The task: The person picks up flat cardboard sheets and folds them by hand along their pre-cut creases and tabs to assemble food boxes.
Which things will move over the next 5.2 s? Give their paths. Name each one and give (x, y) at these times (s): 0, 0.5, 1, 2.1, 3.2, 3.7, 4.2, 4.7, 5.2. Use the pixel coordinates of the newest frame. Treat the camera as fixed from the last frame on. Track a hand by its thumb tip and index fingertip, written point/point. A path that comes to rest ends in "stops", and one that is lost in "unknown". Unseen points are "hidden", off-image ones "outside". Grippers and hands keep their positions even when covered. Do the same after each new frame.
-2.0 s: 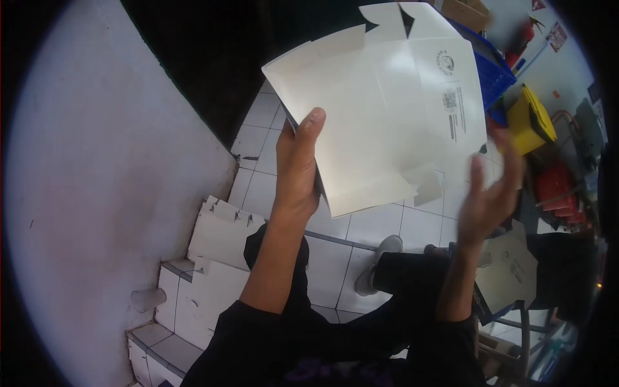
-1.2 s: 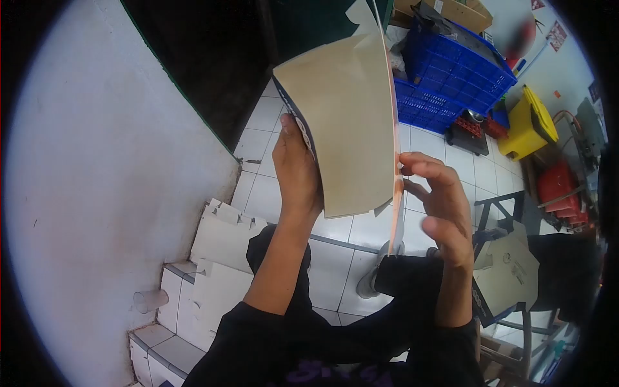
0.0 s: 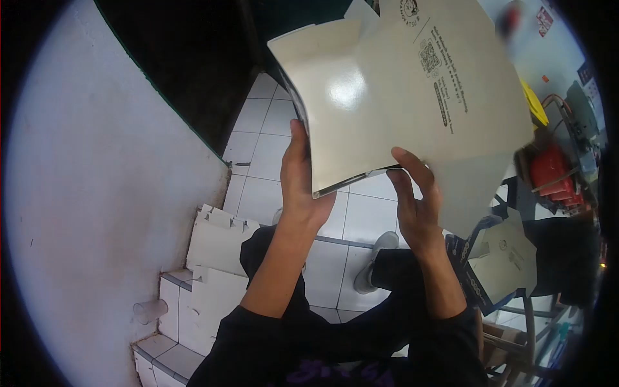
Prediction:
blue and orange cardboard food box: (397, 106) (417, 104) (425, 107) (378, 109) (349, 125) (397, 103) (386, 109) (373, 114) (370, 77)
left hand: (302, 126)/(327, 115) (324, 152)/(321, 118) (391, 164)/(338, 115) (262, 129)/(295, 112) (230, 140)/(241, 115) (281, 133)/(317, 116) (278, 140)/(312, 123) (262, 138)/(286, 122) (235, 121)/(264, 96)
right hand: (390, 174)/(393, 152) (427, 155)/(440, 137) (425, 157)/(437, 135) (407, 191)/(398, 180) (383, 228)/(381, 219) (419, 203)/(408, 187) (417, 210)/(404, 200) (382, 204)/(407, 178) (439, 157)/(443, 121)

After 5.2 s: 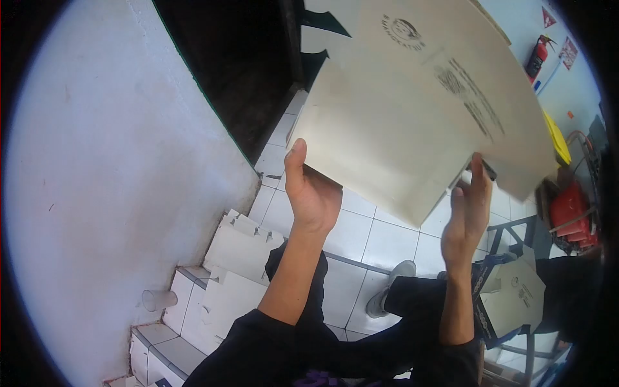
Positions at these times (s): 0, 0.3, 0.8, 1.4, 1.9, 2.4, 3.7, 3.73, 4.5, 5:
blue and orange cardboard food box: (416, 116) (449, 134) (481, 168) (464, 155) (459, 190) (421, 199) (425, 193) (425, 193) (440, 190) (428, 203)
left hand: (296, 138)/(321, 119) (349, 168)/(335, 118) (397, 205)/(388, 143) (411, 204)/(400, 147) (433, 236)/(438, 191) (417, 182)/(416, 166) (405, 195)/(412, 147) (405, 195)/(412, 148) (418, 196)/(391, 152) (374, 183)/(363, 137)
right hand: (465, 192)/(472, 160) (395, 234)/(403, 196) (387, 226)/(394, 179) (454, 224)/(485, 188) (474, 185)/(477, 189) (419, 203)/(437, 184) (433, 200)/(438, 181) (433, 200)/(439, 180) (461, 198)/(468, 176) (467, 191)/(467, 172)

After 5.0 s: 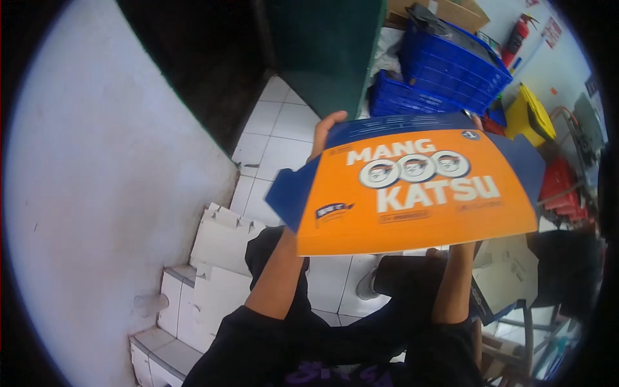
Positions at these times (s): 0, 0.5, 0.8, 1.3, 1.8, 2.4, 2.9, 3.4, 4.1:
blue and orange cardboard food box: (406, 179) (316, 170) (215, 215) (193, 226) (147, 270) outside outside outside outside
left hand: (346, 161)/(331, 114) (266, 195)/(228, 156) (199, 230)/(192, 209) (176, 247)/(150, 234) (151, 301)/(137, 302) outside outside outside (265, 325)/(250, 315)
right hand: (448, 163)/(447, 144) (389, 158)/(392, 143) (271, 214)/(261, 192) (243, 260)/(231, 249) (248, 259)/(255, 247) (239, 259)/(251, 251) (246, 256)/(255, 245) (245, 256)/(254, 244) (258, 256)/(264, 245)

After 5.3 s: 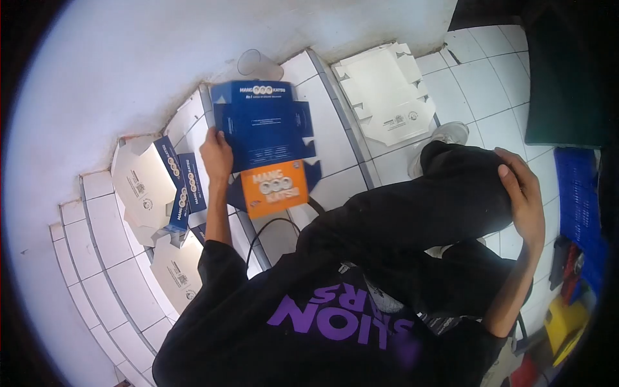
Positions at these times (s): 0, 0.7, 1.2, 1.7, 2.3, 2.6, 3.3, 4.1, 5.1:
blue and orange cardboard box blank: hidden (332, 142) (324, 126) (553, 194) hidden hidden (598, 238) hidden hidden
stack of flat cardboard box blanks: (266, 145) (335, 146) (493, 196) stops
left hand: (220, 132)/(216, 129) (339, 187)/(337, 183) (299, 161)/(299, 152) unknown
right hand: (503, 167)/(499, 157) (504, 167)/(499, 157) (503, 169)/(498, 157) (598, 191)/(566, 153) unknown

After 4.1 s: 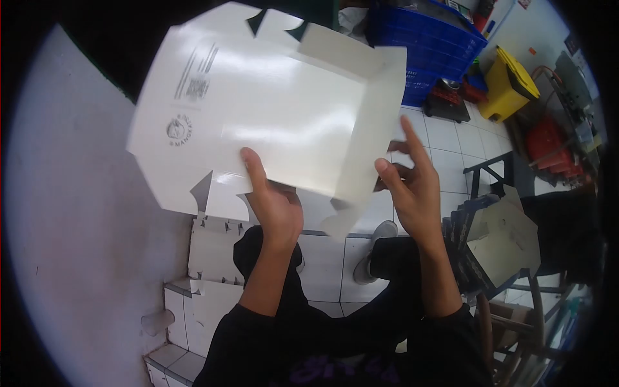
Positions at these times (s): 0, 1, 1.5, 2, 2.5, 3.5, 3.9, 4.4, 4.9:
blue and orange cardboard box blank: (276, 121) (286, 113) (292, 109) (295, 107) (286, 97) (356, 157) (344, 172) (362, 177) (362, 190)
left hand: (244, 152)/(259, 134) (289, 154)/(301, 136) (335, 168)/(307, 143) (314, 159)/(295, 135) (328, 162)/(302, 134) (363, 180)/(361, 148) (328, 167)/(333, 152) (367, 186)/(332, 131) (350, 176)/(323, 129)
right hand: (382, 165)/(382, 135) (343, 191)/(334, 158) (352, 190)/(345, 154) (360, 174)/(367, 149) (360, 186)/(355, 140) (376, 180)/(379, 148) (358, 180)/(355, 162) (389, 160)/(381, 148) (371, 172)/(374, 169)

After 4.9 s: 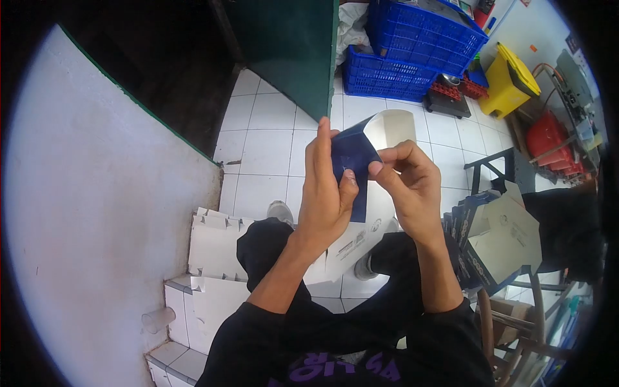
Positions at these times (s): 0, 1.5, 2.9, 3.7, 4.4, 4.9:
blue and orange cardboard box blank: (366, 184) (367, 134) (342, 112) (381, 102) (370, 109) (359, 104)
left hand: (353, 169)/(326, 121) (276, 137)/(303, 139) (268, 137)/(276, 121) (256, 155)/(270, 129) (354, 165)/(301, 128) (228, 139)/(257, 115)
right hand: (374, 165)/(377, 162) (356, 217)/(326, 220) (407, 183)/(402, 178) (378, 155)/(387, 126) (363, 162)/(362, 134) (412, 180)/(403, 172)

